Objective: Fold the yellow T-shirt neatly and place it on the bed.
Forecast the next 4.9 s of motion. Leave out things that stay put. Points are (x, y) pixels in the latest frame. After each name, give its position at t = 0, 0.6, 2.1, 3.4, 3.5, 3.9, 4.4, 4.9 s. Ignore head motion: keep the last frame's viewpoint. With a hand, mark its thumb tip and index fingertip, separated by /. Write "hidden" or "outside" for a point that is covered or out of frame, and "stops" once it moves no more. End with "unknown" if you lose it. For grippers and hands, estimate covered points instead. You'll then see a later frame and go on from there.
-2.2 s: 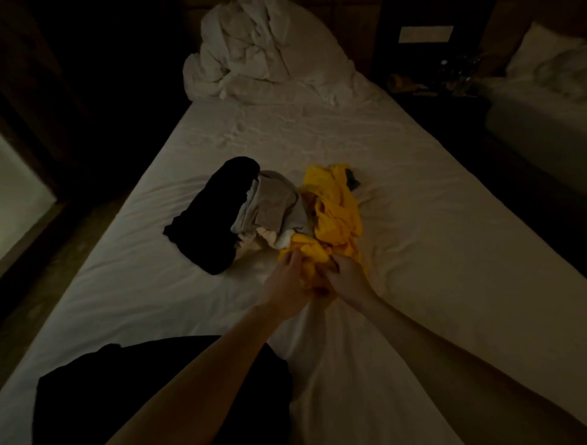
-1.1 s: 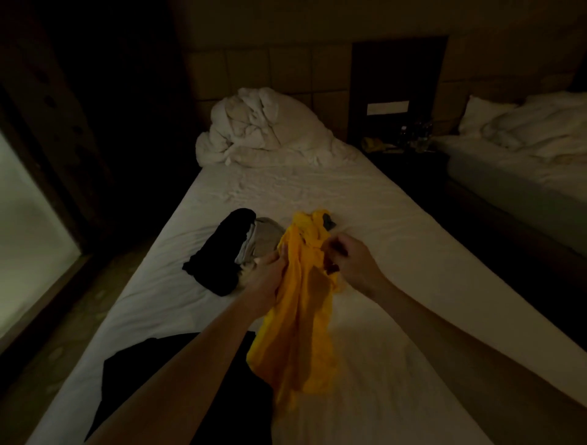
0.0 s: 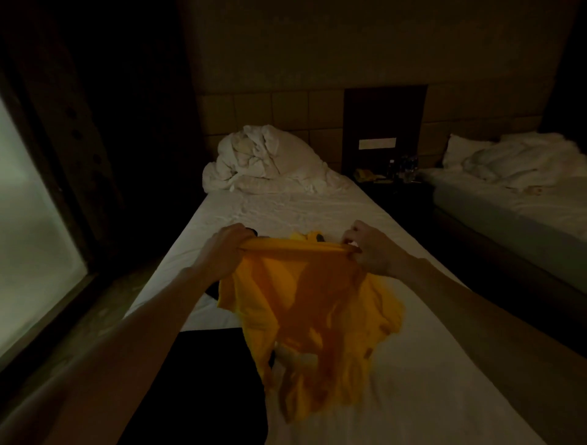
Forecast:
plain yellow T-shirt: (310, 312) (308, 318) (316, 299) (371, 277) (363, 276) (331, 290) (330, 327) (331, 342)
left hand: (238, 246)/(254, 238) (307, 279)/(312, 228) (259, 233)/(263, 237) (189, 48)/(169, 85) (209, 61)/(186, 96) (281, 183)/(270, 192) (299, 262)/(292, 260) (255, 298)/(251, 301)
right hand: (349, 252)/(343, 248) (320, 224)/(319, 220) (352, 264)/(344, 242) outside (475, 6)/(457, 15) (379, 172)/(378, 174) (351, 259)/(354, 263) (384, 294)/(392, 290)

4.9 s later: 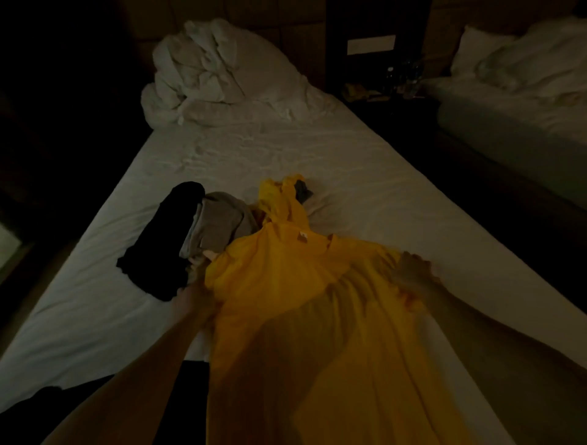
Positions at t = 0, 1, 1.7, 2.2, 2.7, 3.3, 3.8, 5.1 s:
plain yellow T-shirt: (321, 344) (305, 350) (336, 382) (342, 423) outside (337, 425) (335, 426) (315, 306)
left hand: (208, 290)/(203, 292) (205, 254)/(185, 242) (267, 366)/(250, 376) outside outside outside outside (266, 237)/(252, 232)
right hand: (393, 269)/(403, 260) (314, 256)/(314, 256) (377, 354)/(389, 350) outside outside outside outside (345, 250)/(347, 239)

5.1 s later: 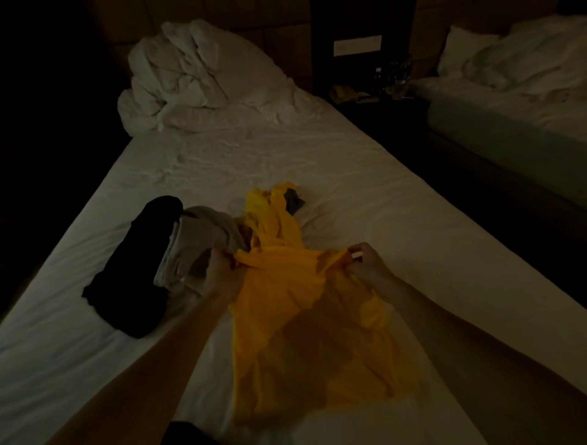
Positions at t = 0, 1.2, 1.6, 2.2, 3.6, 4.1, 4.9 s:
yellow T-shirt with blue print: (272, 218) (272, 218) (272, 218) (272, 218) (267, 240) (264, 247) hidden

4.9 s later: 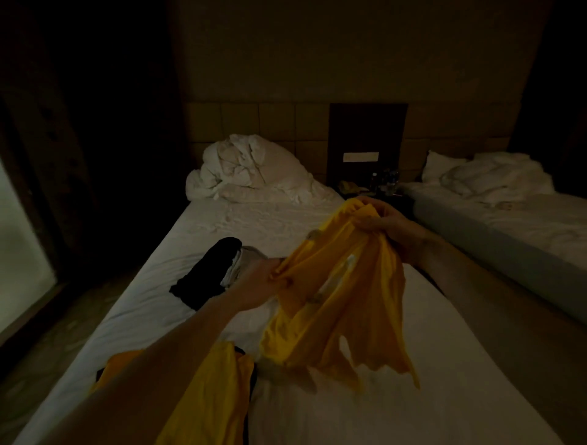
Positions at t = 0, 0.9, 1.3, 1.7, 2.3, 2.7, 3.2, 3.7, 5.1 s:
yellow T-shirt with blue print: (344, 298) (346, 252) (358, 237) (370, 214) (327, 288) (320, 316) (327, 320) (328, 323) (341, 342)
left hand: (289, 280)/(277, 284) (255, 132)/(249, 148) (238, 8)/(216, 38) outside (280, 225)/(271, 235) (284, 279)/(278, 286) (253, 295)/(245, 288) (245, 300)/(244, 300) (299, 320)/(297, 319)
right hand: (348, 223)/(341, 205) (426, 137)/(433, 145) (474, 33)/(492, 77) outside/(523, 29) (353, 213)/(349, 218) (337, 275)/(339, 278) (364, 284)/(367, 289) (370, 285)/(375, 288) (363, 354)/(364, 346)

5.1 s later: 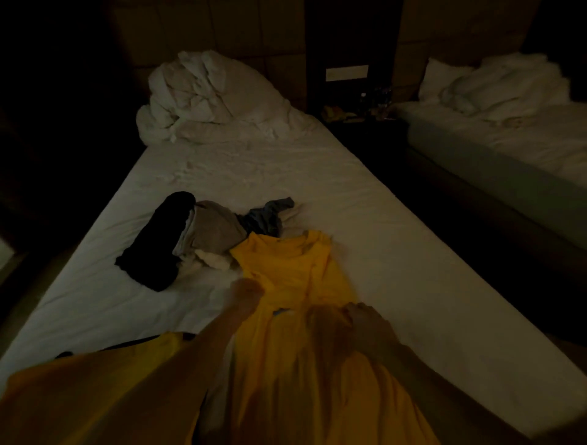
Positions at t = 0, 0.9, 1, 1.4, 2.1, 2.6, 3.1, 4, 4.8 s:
yellow T-shirt with blue print: (307, 335) (308, 355) (308, 357) (307, 352) (308, 350) (310, 344) (303, 298) (306, 307) (263, 287)
left hand: (264, 293)/(260, 294) outside outside outside outside outside (240, 276)/(235, 294) (245, 253)/(241, 254) (136, 273)/(135, 273)
right hand: (343, 325)/(345, 314) outside/(374, 441) outside outside outside outside (353, 258)/(357, 276) (309, 235)/(316, 237) (302, 216)/(302, 215)

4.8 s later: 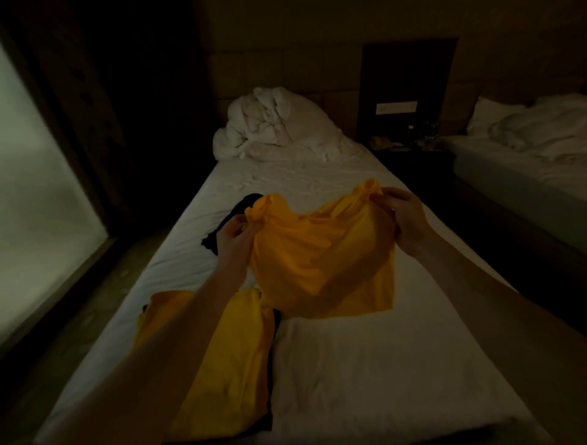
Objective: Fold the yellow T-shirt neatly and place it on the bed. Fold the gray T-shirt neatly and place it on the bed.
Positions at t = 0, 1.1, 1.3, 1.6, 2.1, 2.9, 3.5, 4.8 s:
yellow T-shirt with blue print: (326, 259) (221, 363) (223, 366) (178, 337) stops
dark gray T-shirt: (318, 224) (318, 224) (318, 224) (318, 224) (318, 224) (315, 218) (325, 270) (330, 307)
left hand: (262, 223)/(261, 223) (155, 299)/(159, 293) (157, 298)/(163, 282) (215, 260)/(217, 251) (288, 249)/(287, 243) (315, 242)/(310, 216) (315, 304)/(326, 295) (315, 265)/(307, 266)
right hand: (369, 198)/(370, 195) (267, 284)/(264, 283) (270, 289)/(265, 287) (298, 267)/(301, 257) (321, 237)/(322, 221) (321, 217)/(328, 226) (343, 269)/(351, 276) (339, 260)/(355, 254)

